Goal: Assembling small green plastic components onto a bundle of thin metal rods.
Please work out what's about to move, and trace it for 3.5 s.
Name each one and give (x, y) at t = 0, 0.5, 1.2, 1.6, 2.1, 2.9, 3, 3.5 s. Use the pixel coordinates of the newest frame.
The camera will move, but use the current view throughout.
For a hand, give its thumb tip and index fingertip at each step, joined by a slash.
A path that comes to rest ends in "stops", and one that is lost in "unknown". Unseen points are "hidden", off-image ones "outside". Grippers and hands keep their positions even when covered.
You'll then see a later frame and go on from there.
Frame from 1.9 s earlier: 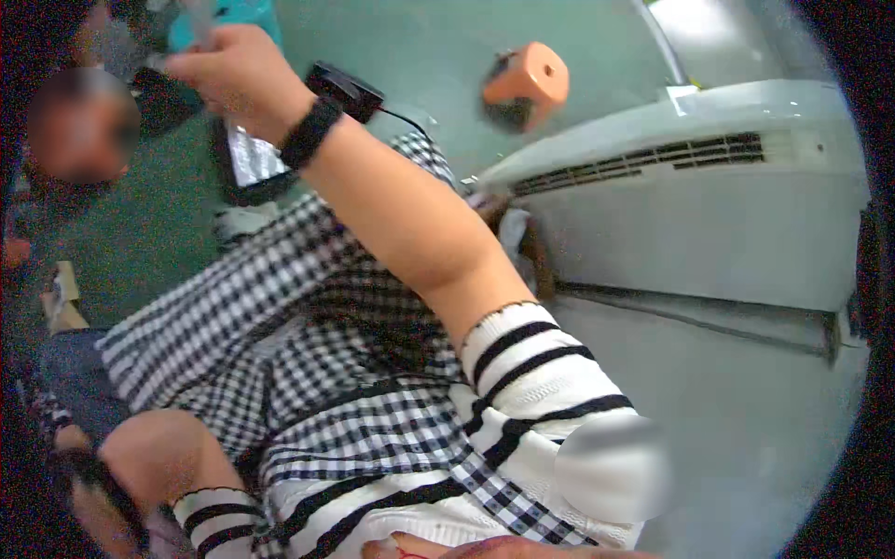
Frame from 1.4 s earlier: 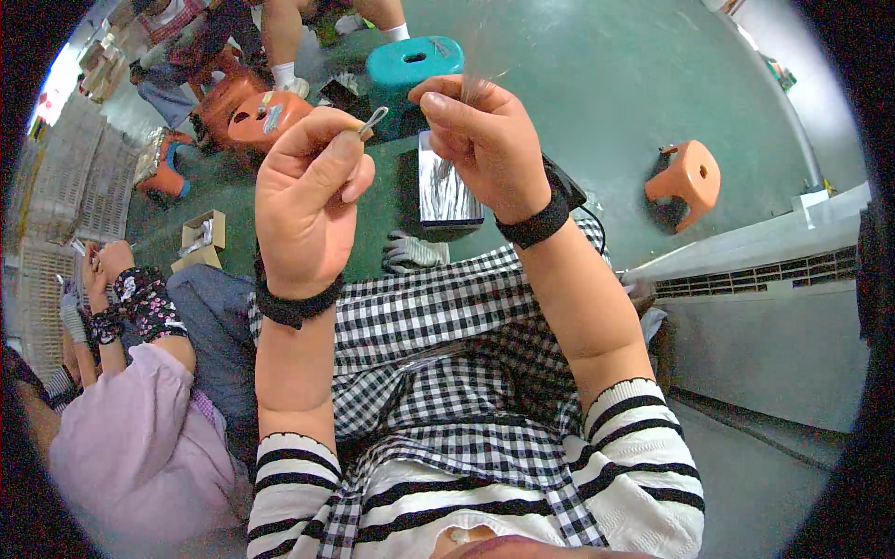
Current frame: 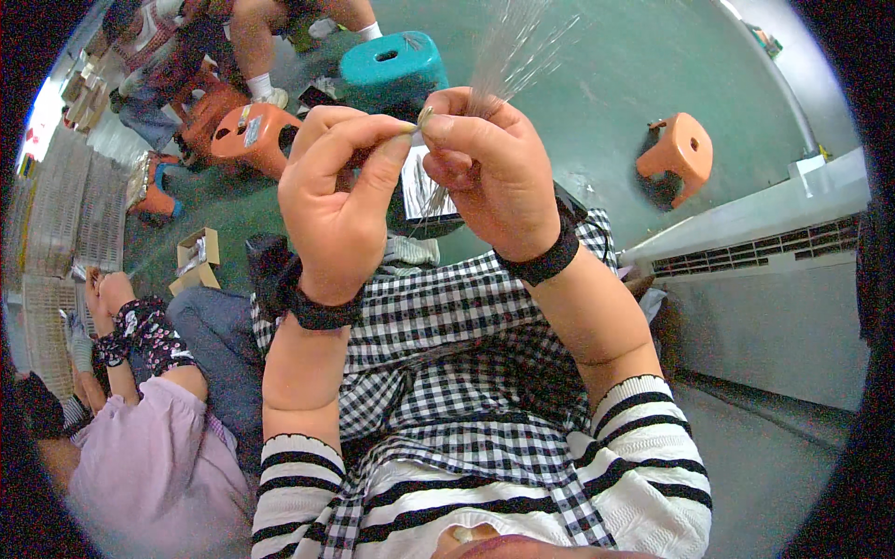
bundle of thin metal rods: (485, 98) (549, 84) (510, 79) (466, 96) (453, 90) (482, 88) stops
small green looped component: (421, 120) (468, 120) hidden hidden hidden (364, 151) (375, 159) (399, 123)
left hand: (400, 139)/(399, 128) (454, 138)/(456, 130) outside outside (162, 486)/(172, 495) (319, 145)/(340, 135) (346, 164)/(361, 159) (386, 144)/(378, 116)
right hand: (441, 117)/(432, 114) (518, 87)/(506, 65) (467, 83)/(464, 83) (442, 92)/(440, 95) (424, 99)/(430, 105) (455, 85)/(449, 84) (455, 85)/(448, 85) (436, 95)/(426, 92)

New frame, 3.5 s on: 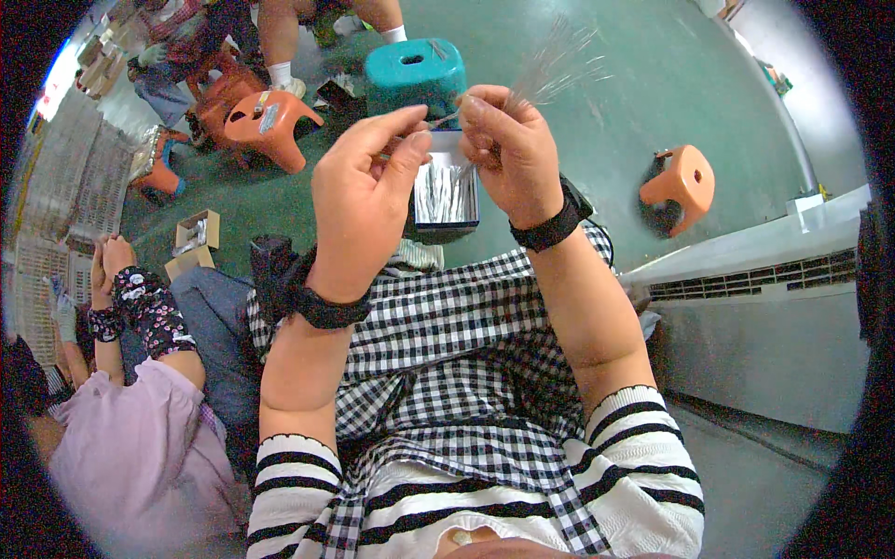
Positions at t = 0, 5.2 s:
bundle of thin metal rods: (515, 102) (462, 168)

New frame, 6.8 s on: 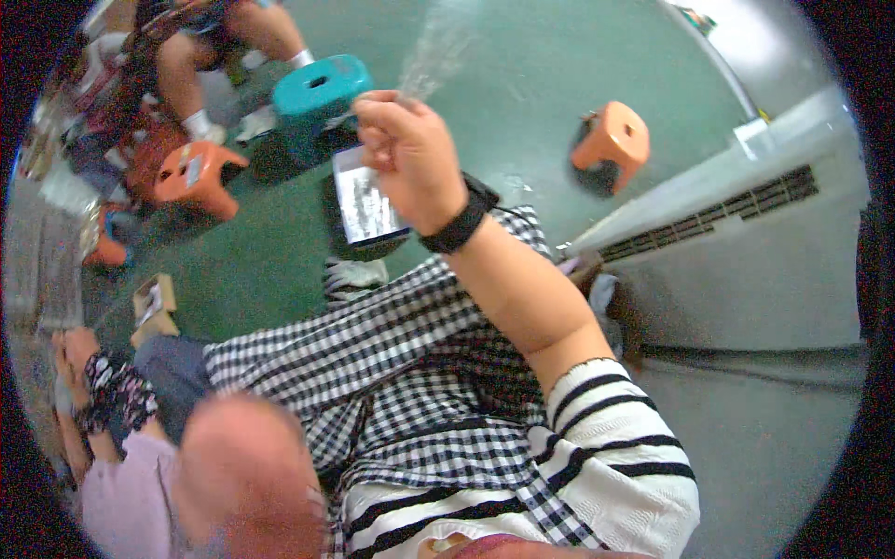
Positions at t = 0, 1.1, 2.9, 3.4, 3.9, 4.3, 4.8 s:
bundle of thin metal rods: (410, 95) (363, 115) (377, 150) (428, 109) (362, 116) (399, 125) (436, 98)
right hand: (369, 106)/(368, 101) (333, 123)/(333, 121) (375, 117)/(353, 115) (422, 90)/(408, 81) (336, 124)/(333, 121) (382, 73)/(374, 78) (416, 5)/(398, 3)

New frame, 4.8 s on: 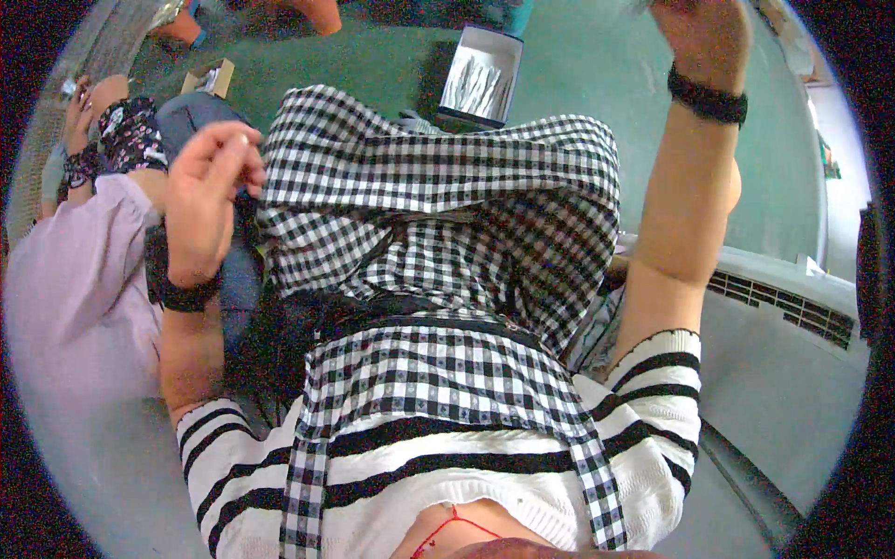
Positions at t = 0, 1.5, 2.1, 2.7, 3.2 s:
bundle of thin metal rods: (657, 6) (550, 167) (527, 217) (479, 205) (492, 190)
left hand: (241, 140)/(257, 139) (411, 198)/(401, 193) (342, 198)/(336, 192) (345, 279)/(349, 274) (333, 286)/(344, 276)
right hand: outside (501, 173)/(503, 170) (505, 202)/(521, 195) (503, 202)/(489, 188) (513, 204)/(505, 184)

